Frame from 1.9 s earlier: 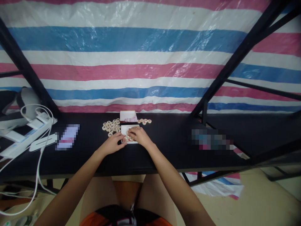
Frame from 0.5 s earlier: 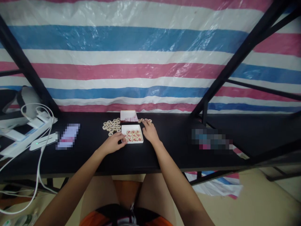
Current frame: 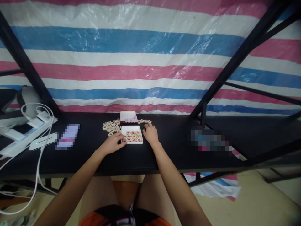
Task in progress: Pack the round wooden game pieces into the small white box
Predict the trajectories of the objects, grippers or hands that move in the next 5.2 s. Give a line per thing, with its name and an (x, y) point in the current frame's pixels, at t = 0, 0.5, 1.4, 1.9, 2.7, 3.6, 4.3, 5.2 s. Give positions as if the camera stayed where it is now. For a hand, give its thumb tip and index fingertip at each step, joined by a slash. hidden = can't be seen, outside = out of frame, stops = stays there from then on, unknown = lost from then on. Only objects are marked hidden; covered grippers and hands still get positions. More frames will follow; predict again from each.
round wooden piece with red marking: (144, 128) (139, 128) (123, 133) stops
round wooden piece with red marking: (139, 122) (139, 122) (139, 122) (139, 122) (140, 124) (137, 130) stops
right hand: (145, 129)/(143, 126) (138, 128)/(136, 125) (123, 132)/(123, 134) (144, 125)/(139, 122) (140, 125)/(139, 123) (137, 130)/(135, 131) (137, 127)/(135, 129) (142, 125)/(139, 121)

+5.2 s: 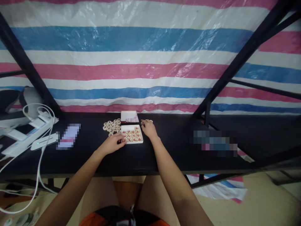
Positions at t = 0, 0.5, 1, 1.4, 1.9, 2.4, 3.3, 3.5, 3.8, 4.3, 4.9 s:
round wooden piece with red marking: (142, 121) (142, 123) (133, 129) stops
round wooden piece with red marking: (147, 121) (147, 121) (147, 121) (147, 121) (147, 121) (147, 121) (146, 123) (146, 124) (144, 123) (130, 128) (128, 130)
right hand: (143, 125)/(140, 121) (141, 123)/(141, 121) (132, 130)/(130, 130) (132, 129)/(130, 130) (133, 129)/(130, 127) (131, 128)/(131, 131) (146, 124)/(145, 122) (147, 125)/(146, 123) (145, 124)/(144, 123) (130, 128)/(130, 128) (127, 130)/(127, 132)

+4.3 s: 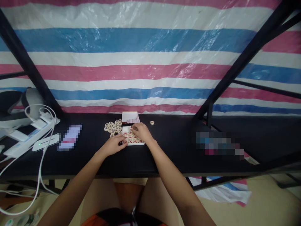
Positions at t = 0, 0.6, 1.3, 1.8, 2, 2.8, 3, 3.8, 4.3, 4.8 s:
round wooden piece with red marking: (152, 122) (152, 122) (152, 122) (152, 123) (150, 125) (127, 130) stops
right hand: (131, 129)/(131, 128) (129, 131)/(128, 133) (155, 124)/(157, 119) (152, 123)/(153, 119) (149, 125)/(148, 124) (128, 131)/(126, 131) (127, 130)/(125, 131) (127, 129)/(125, 130) (134, 127)/(135, 126) (139, 123)/(135, 121)

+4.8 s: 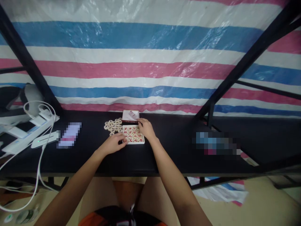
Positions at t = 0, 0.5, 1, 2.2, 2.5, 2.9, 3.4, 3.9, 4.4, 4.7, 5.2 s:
folded white game board sheet with red lines: (131, 116) (131, 128) (133, 134) stops
round wooden piece with dark marking: (112, 134) (112, 134) (112, 134) (112, 134) (112, 134) (112, 134) (112, 134) (123, 138) (124, 140) stops
left hand: (126, 142)/(125, 144) (126, 142)/(125, 144) (127, 142)/(126, 143) (127, 142)/(127, 142) (127, 143)/(127, 143) (117, 134)/(117, 136) (115, 136)/(112, 135) (125, 137)/(124, 137) (125, 141)/(126, 141) (119, 133)/(120, 134) (112, 132)/(112, 132)
right hand: (139, 122)/(135, 120) (138, 128)/(137, 133) (142, 122)/(137, 120) (134, 131)/(130, 131) (134, 130)/(128, 130) (144, 124)/(140, 124) (142, 124)/(141, 126) stops

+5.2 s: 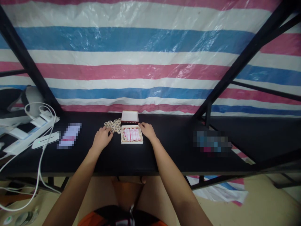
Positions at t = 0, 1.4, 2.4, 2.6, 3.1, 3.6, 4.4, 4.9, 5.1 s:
round wooden piece with dark marking: (112, 131) (126, 137) (129, 140) stops
round wooden piece with dark marking: (109, 129) (109, 129) (109, 129) (109, 129) (109, 129) (109, 131) (117, 131) (134, 139) (133, 137)
left hand: (112, 132)/(112, 132) (127, 139)/(127, 138) (129, 142)/(131, 142) (128, 142)/(131, 142) (129, 143)/(132, 142) (110, 131)/(111, 129) (120, 131)/(120, 131) (137, 140)/(136, 142) (134, 136)/(134, 136)

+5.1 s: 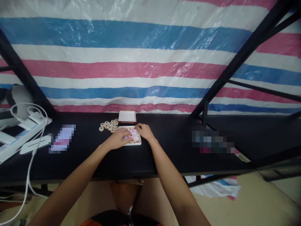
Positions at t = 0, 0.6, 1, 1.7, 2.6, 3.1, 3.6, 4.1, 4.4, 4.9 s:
round wooden piece with dark marking: (101, 129) (99, 127) (100, 128) (136, 140) stops
round wooden piece with dark marking: (103, 125) (103, 125) (103, 125) (103, 125) (103, 125) (103, 125) (102, 126) (100, 128) (119, 133) (121, 136)
left hand: (131, 138)/(132, 138) (102, 127)/(100, 126) (101, 130)/(101, 127) (137, 142)/(138, 141) (139, 144)/(138, 143) (139, 144)/(139, 143) (102, 128)/(103, 126) (102, 128)/(101, 128) (122, 134)/(122, 134) (121, 134)/(123, 136)

